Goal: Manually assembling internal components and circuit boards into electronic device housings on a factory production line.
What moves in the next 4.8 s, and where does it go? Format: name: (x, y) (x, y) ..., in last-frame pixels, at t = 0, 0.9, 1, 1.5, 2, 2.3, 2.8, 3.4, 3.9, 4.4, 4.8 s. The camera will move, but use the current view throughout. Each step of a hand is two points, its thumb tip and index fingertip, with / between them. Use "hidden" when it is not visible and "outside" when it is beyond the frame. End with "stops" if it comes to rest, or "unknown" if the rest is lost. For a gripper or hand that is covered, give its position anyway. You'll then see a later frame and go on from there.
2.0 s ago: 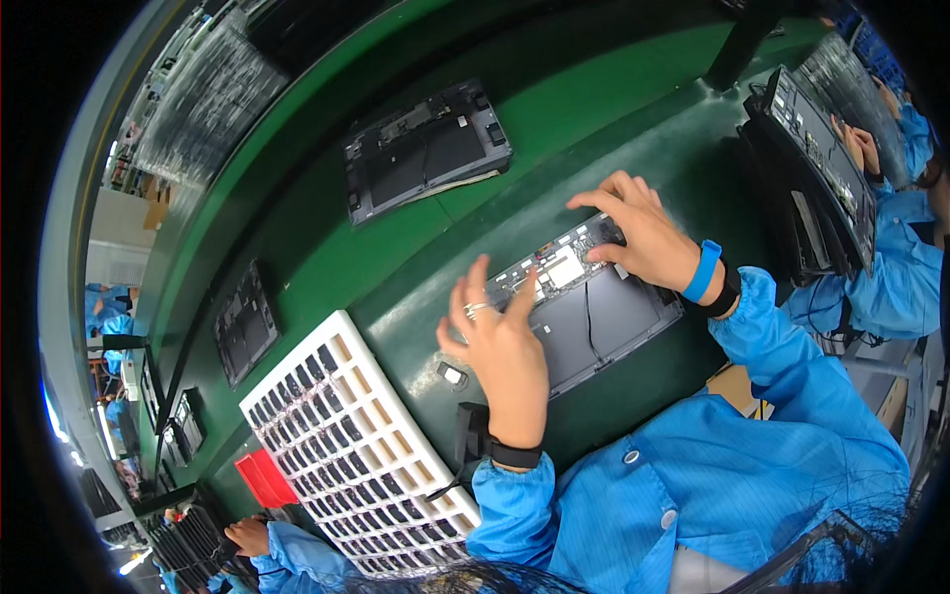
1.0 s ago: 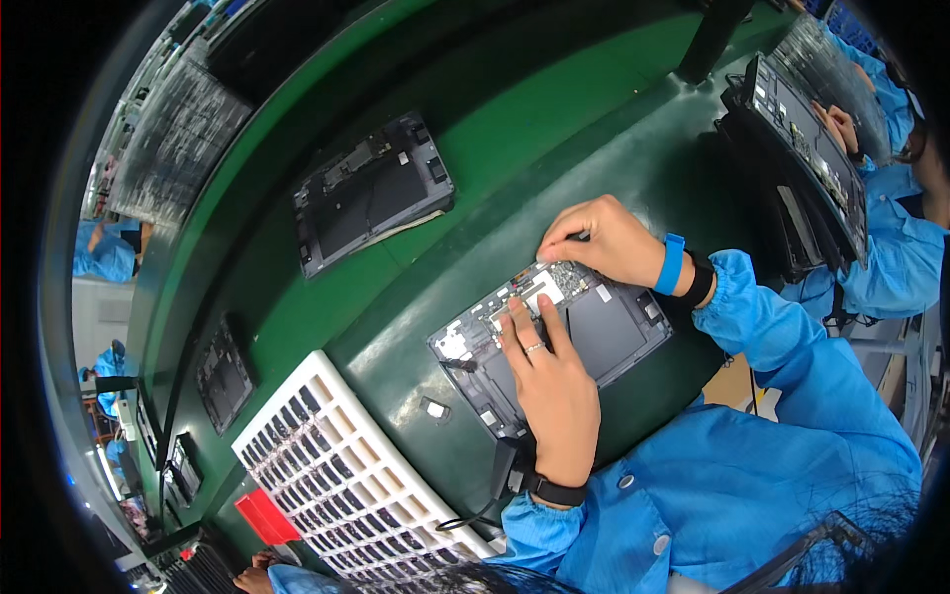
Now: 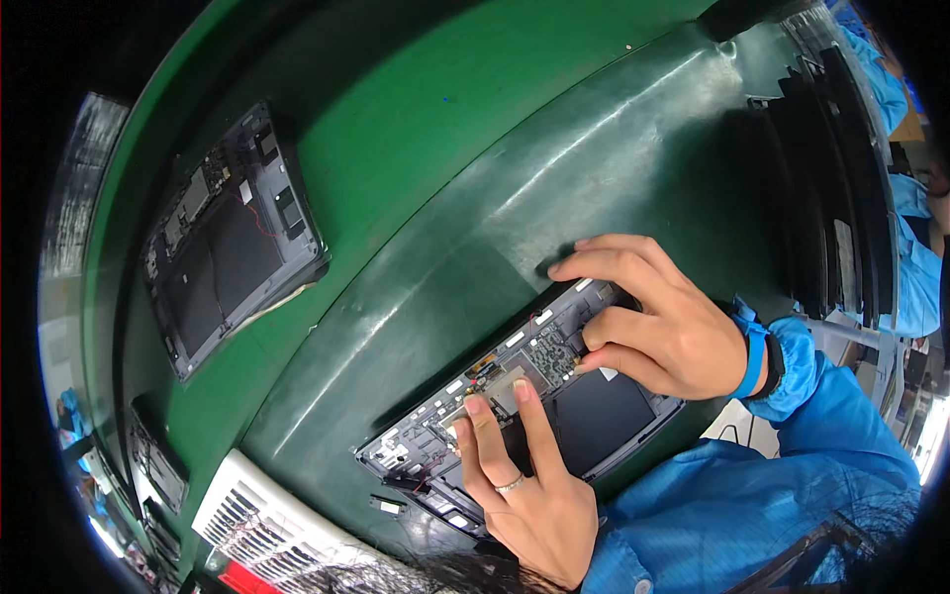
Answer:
dark grey tablet housing: (527, 404) (530, 445) (530, 475) (530, 452) (376, 403) (235, 175) (151, 511) stops
dark grey tablet housing: (230, 238) (230, 238) (230, 238) (232, 231) (142, 264) (158, 554) (569, 286) (541, 421) (561, 410) stops
circuit board with metal shield: (512, 379) (514, 406) (518, 441) (516, 423) (318, 383) (235, 458) hidden hidden hidden hidden hidden
circuit board with metal shield: (190, 205) (190, 205) (190, 205) (213, 207) (118, 238) hidden (556, 236) (532, 416) (560, 465) stops
small black speaker module: (389, 505) (389, 505) (389, 505) (389, 505) (389, 505) (389, 505) (392, 517) (397, 534) (622, 557) (575, 556) (579, 560)
left hand: (528, 455)/(527, 382) (556, 449)/(533, 395) (578, 514)/(514, 464) (208, 316)/(185, 343) (122, 404)/(112, 403) unknown
right hand: (592, 377)/(602, 348) (582, 362)/(566, 270) (620, 423)/(615, 354) (634, 409)/(608, 405) (524, 326)/(473, 308) (323, 215)/(279, 172) (685, 255)/(648, 204) (690, 412)/(678, 343) (625, 572)/(586, 558) (644, 575)/(598, 566) (617, 575)/(577, 562)

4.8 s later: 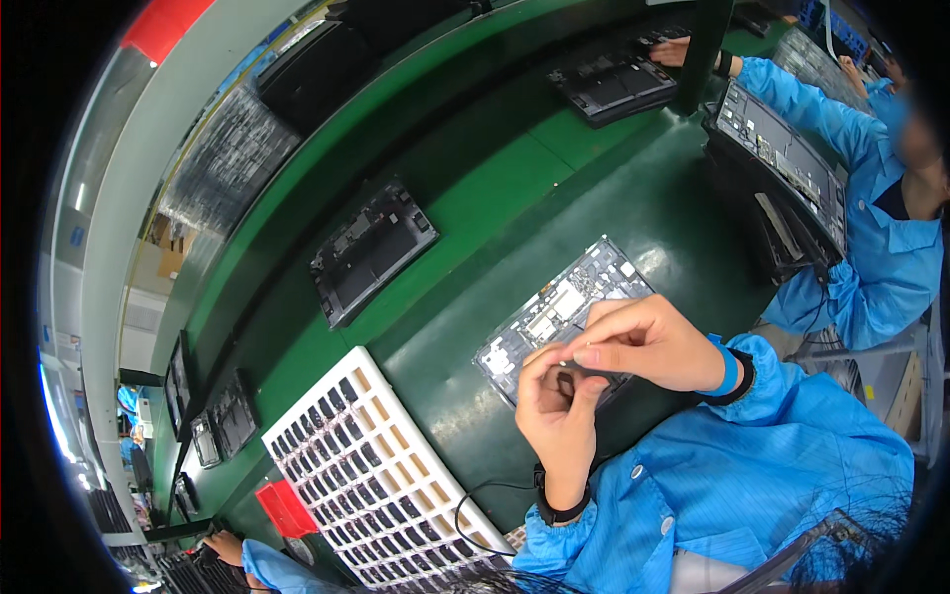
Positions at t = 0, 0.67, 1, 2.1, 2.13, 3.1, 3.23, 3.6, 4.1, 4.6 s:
circuit board with metal shield: (560, 307) (560, 307) (560, 307) (556, 312) (556, 312) (571, 305) (570, 305) (572, 301) (574, 297) (576, 291)
small black speaker module: (567, 371) (548, 398) (550, 398) (523, 383) (523, 384) (532, 357) (533, 357) (534, 352) (537, 348) (541, 340)
left hand: (596, 370)/(567, 345) (564, 367)/(564, 360) (566, 367)/(570, 365) (533, 355)/(538, 359) (530, 356)/(535, 359) (540, 333)/(541, 338) (540, 333)/(543, 339) (543, 329)/(544, 334) (545, 326)/(546, 330) (548, 317)/(548, 323)
right hand: (582, 361)/(562, 356) (604, 331)/(586, 313) (593, 351)/(577, 334) (552, 294)/(551, 288) (552, 294)/(551, 288) (578, 303)/(561, 291) (578, 303)/(562, 291) (580, 298)/(564, 287) (580, 295)/(565, 284) (583, 289)/(566, 278)

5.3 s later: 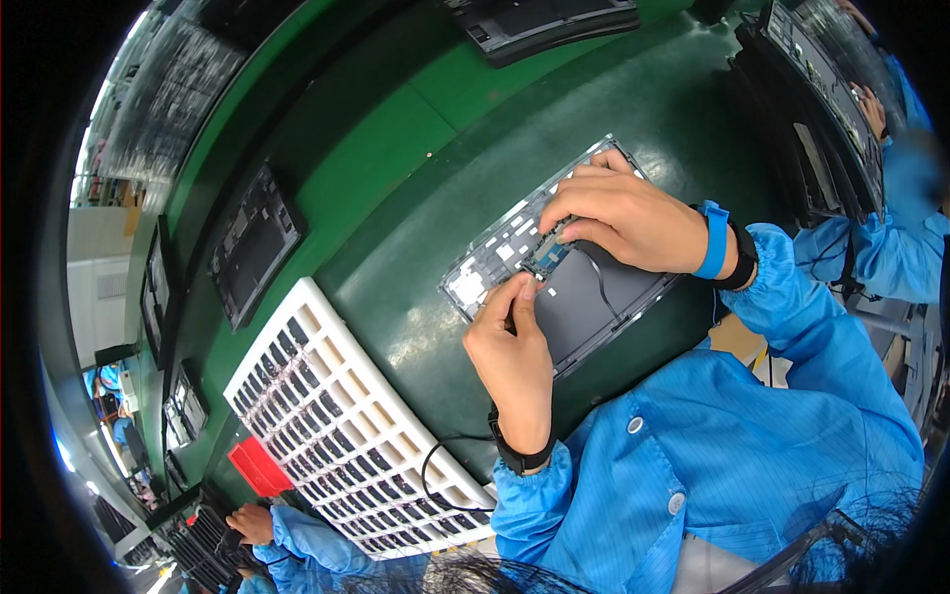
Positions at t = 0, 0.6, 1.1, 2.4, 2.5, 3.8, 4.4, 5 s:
dark grey tablet housing: (567, 258) (567, 258) (567, 258) (567, 258) (567, 258) (582, 260) (575, 294) (580, 293)
circuit board with metal shield: (552, 249) (569, 253) (582, 215) (554, 206) (552, 207) (553, 211) (549, 188) (551, 170)
left hand: (527, 281)/(521, 273) (549, 278)/(543, 267) (547, 276)/(541, 274) (521, 250)/(500, 229) (521, 251)/(500, 228) (537, 261)/(495, 220) (632, 269)/(576, 211) (626, 267)/(581, 222)
right hand: (566, 238)/(550, 228) (586, 249)/(570, 237) (630, 180)/(623, 170) (600, 201)/(568, 165) (600, 200)/(568, 164) (598, 206)/(567, 156) (570, 188)/(564, 172) (612, 226)/(624, 197)

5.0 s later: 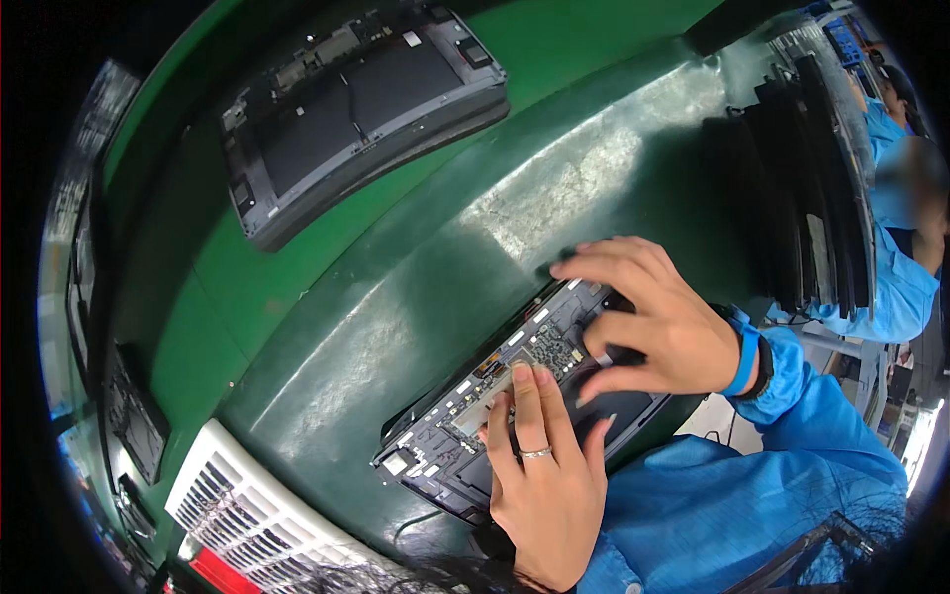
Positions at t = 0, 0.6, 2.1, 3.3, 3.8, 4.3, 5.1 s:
dark grey tablet housing: (522, 404) (523, 406) (207, 165) hidden hidden hidden hidden
dark grey tablet housing: (356, 111) (356, 111) (592, 238) (555, 299) (545, 285) (542, 315) (602, 392)
circuit board with metal shield: (508, 374) (496, 383) (188, 136) hidden hidden hidden hidden
circuit board with metal shield: (327, 53) (327, 53) (594, 165) (544, 250) (534, 238) (529, 270) (654, 435)
small black speaker module: hidden hidden hidden (277, 524) (291, 433) (342, 509) (342, 509)
small black speaker module: hidden hidden hidden hidden hidden (308, 526) outside
left hand: (597, 424)/(536, 378) (591, 427)/(537, 380) (275, 172)/(249, 129) (206, 475)/(206, 459) (280, 426)/(259, 429) (314, 515)/(299, 507) outside
right hand: (583, 387)/(601, 347) (560, 364)/(530, 317) (739, 282)/(713, 237) (683, 317)/(669, 272) (673, 287)/(668, 250) (670, 320)/(685, 262) (640, 577)/(619, 571)

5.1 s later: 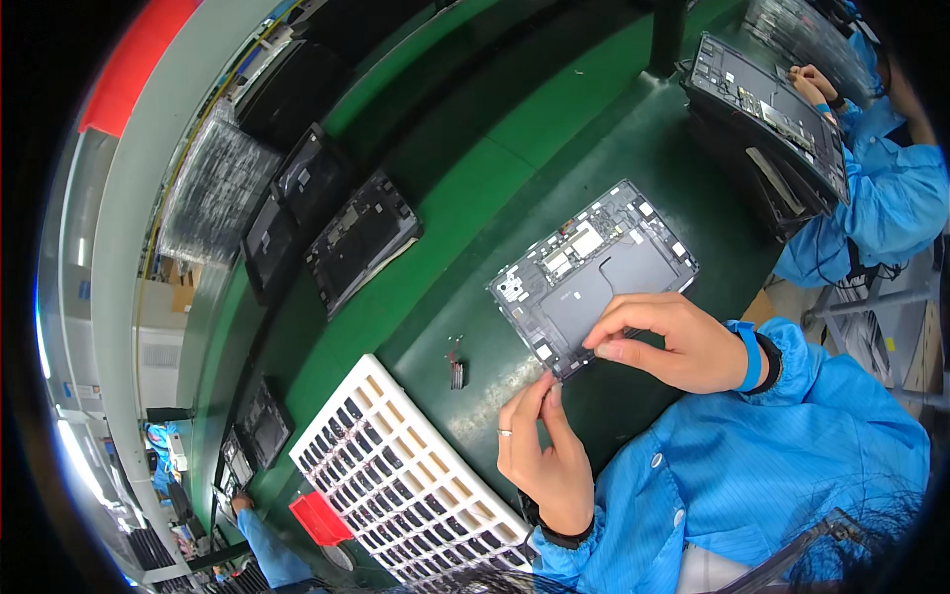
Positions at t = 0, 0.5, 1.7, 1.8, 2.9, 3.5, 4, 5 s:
small black speaker module: (555, 382) (566, 379) (511, 322) (513, 320) (536, 311) (541, 309) stops
left hand: (546, 392)/(541, 377) (552, 397)/(551, 383) (522, 293)/(525, 294) (524, 290)/(527, 292) (545, 282)/(547, 288) (550, 280)/(551, 289) (550, 288)/(549, 288) (552, 295)/(552, 294)
right hand: (609, 352)/(594, 344) (604, 369)/(600, 364) (584, 220)/(586, 219) (585, 229)/(583, 224) (592, 241)/(582, 223) stops

